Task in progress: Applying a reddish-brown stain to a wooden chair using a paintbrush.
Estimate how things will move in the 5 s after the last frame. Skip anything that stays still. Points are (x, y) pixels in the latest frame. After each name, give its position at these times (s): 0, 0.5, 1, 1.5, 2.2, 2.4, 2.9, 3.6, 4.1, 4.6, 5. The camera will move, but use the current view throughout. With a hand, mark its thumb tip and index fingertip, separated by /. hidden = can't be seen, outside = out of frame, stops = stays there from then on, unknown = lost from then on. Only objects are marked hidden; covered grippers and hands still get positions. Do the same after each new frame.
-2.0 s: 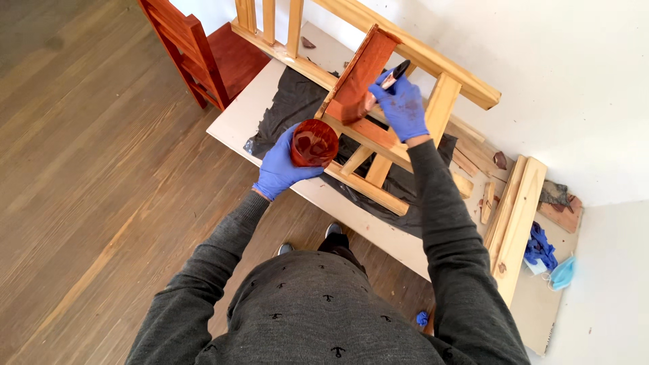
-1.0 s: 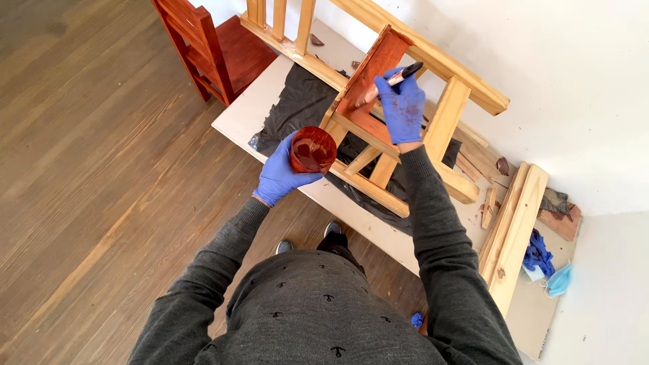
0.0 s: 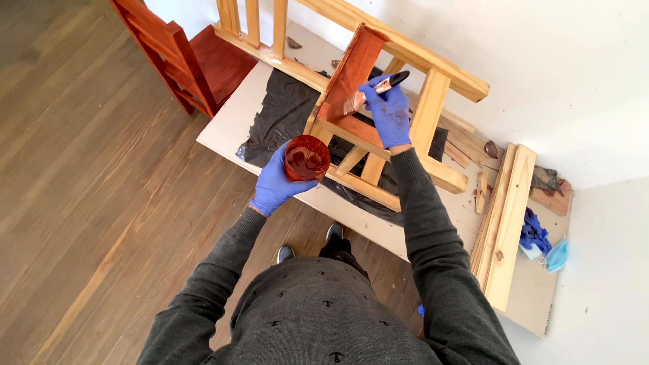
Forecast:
red-stained plastic cup: (306, 159) (325, 160) (332, 160) (362, 175) (357, 162) (352, 159) (344, 153) (328, 160) (326, 163) stops
paintbrush with black-tipped handle: (369, 93) (435, 120) (397, 101) (423, 164) (391, 158) (382, 154) (388, 138) (379, 92) (361, 76) (381, 89) (361, 85)
left hand: (317, 189)/(299, 143) (328, 192)/(314, 145) (346, 184)/(322, 143) (377, 199)/(348, 153) (376, 188)/(342, 140) (370, 186)/(337, 135) (357, 182)/(329, 133) (346, 186)/(313, 146) (342, 183)/(312, 148) (334, 185)/(304, 148) (337, 188)/(308, 149)
right hand: (362, 86)/(370, 85) (422, 115)/(432, 114) (390, 96)/(395, 95) (409, 162)/(413, 155) (373, 165)/(376, 159) (363, 160)/(367, 153) (376, 140)/(374, 130) (373, 89)/(377, 85) (351, 80)/(358, 84) (362, 90)/(380, 98) (350, 85)/(361, 93)

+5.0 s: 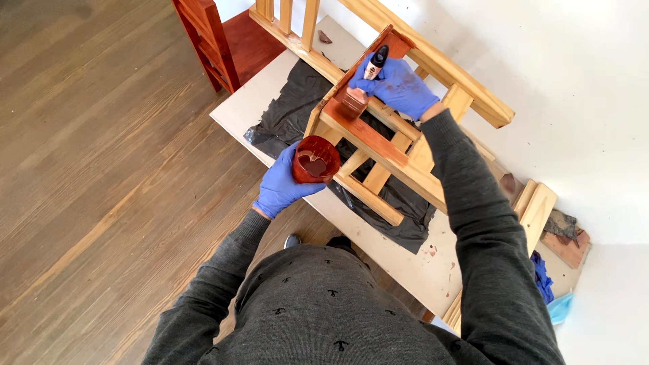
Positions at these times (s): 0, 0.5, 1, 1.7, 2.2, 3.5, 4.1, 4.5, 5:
red-stained plastic cup: (315, 160) (314, 160) (308, 159) (310, 160) (314, 163) (319, 172) (303, 167) (275, 148) (278, 152)
paintbrush with black-tipped handle: (363, 83) (360, 76) (375, 69) (363, 74) (380, 80) (409, 122) (363, 173) (330, 159) (375, 198)
left hand: (324, 186)/(304, 141) (323, 186)/(303, 141) (318, 185)/(298, 141) (319, 185)/(299, 140) (322, 188)/(302, 144) (327, 202)/(311, 156) (314, 197)/(295, 152) (280, 178)/(270, 132) (273, 183)/(278, 136)
right hand: (351, 80)/(362, 91) (350, 75)/(348, 75) (357, 78)/(354, 78) (352, 82)/(348, 84) (368, 84)/(365, 84) (393, 116)/(395, 112) (351, 165)/(355, 156) (326, 156)/(328, 148) (373, 188)/(390, 186)

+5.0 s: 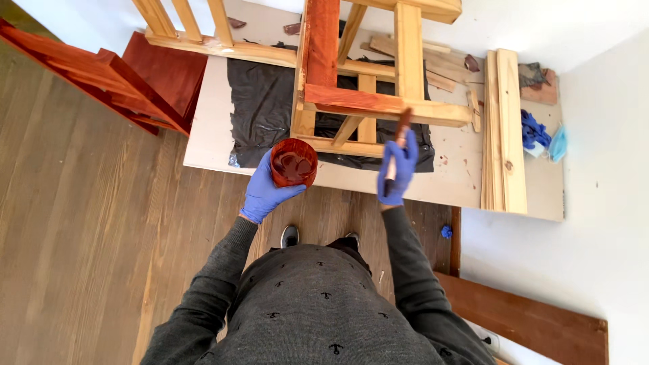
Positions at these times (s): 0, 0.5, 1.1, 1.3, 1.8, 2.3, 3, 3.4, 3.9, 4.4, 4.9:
red-stained plastic cup: (293, 163) (274, 172) (285, 163) (285, 160) (280, 152) (281, 153) (278, 154) (281, 155) (285, 154) (307, 149) (300, 153)
paintbrush with black-tipped handle: (396, 150) (339, 143) (343, 138) (371, 147) (353, 147) (338, 141) (378, 139) (389, 137) (411, 101) (400, 71) (474, 95)
left hand: (307, 192)/(283, 149) (290, 199)/(265, 157) (298, 191)/(275, 147) (298, 187)/(275, 143) (295, 179)/(269, 134) (296, 180)/(271, 137) (293, 182)/(267, 137) (294, 182)/(270, 137) (299, 182)/(275, 136) (313, 182)/(296, 133) (309, 184)/(293, 136)
right hand: (389, 143)/(403, 133) (330, 142)/(332, 131) (335, 143)/(343, 127) (353, 148)/(356, 141) (339, 148)/(338, 142) (330, 144)/(327, 139) (366, 139)/(368, 132) (379, 132)/(392, 113) (395, 96)/(402, 87) (382, 73)/(383, 65) (459, 91)/(462, 85)

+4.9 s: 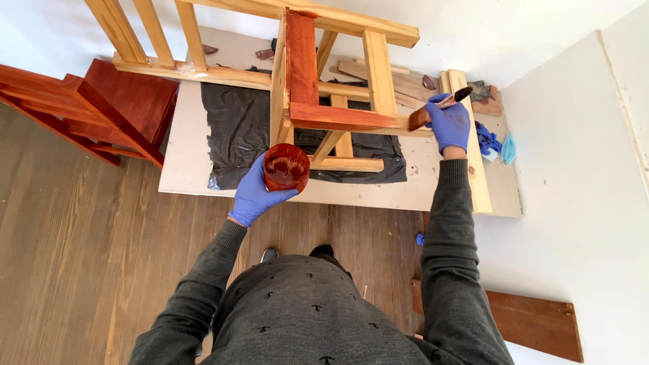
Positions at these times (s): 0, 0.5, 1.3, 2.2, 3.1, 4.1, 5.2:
red-stained plastic cup: (286, 168) (291, 171) (295, 170) (285, 174) (285, 174) (256, 178) (277, 178)
paintbrush with black-tipped handle: (438, 107) (391, 89) (393, 92) (409, 87) (351, 107) (315, 162) (363, 167)
left hand: (297, 198)/(278, 152) (302, 200)/(284, 155) (305, 201)/(287, 155) (296, 203)/(276, 157) (296, 203)/(277, 159) (273, 206)/(248, 163) (289, 206)/(270, 162)
right hand: (425, 104)/(426, 100) (378, 88)/(378, 84) (379, 93)/(378, 91) (398, 92)/(400, 94) (333, 106)/(333, 96) (305, 160)/(308, 153) (355, 160)/(358, 154)

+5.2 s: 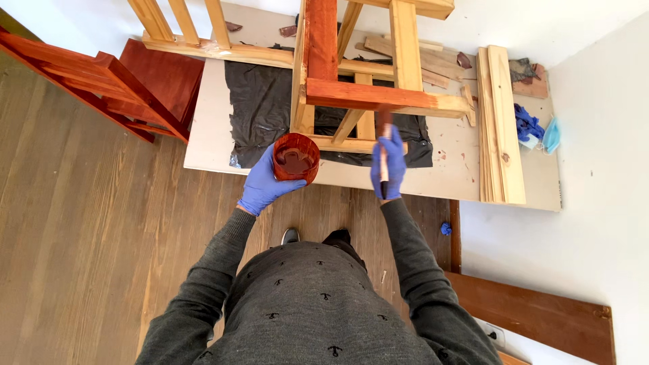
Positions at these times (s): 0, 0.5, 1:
red-stained plastic cup: (295, 158) (301, 159) (319, 160)
paintbrush with black-tipped handle: (385, 150) (411, 140) (384, 147)
left hand: (307, 187)/(289, 142) (312, 187)/(296, 143) (328, 190)/(315, 145)
right hand: (377, 143)/(380, 136) (403, 136)/(406, 130) (379, 143)/(382, 134)

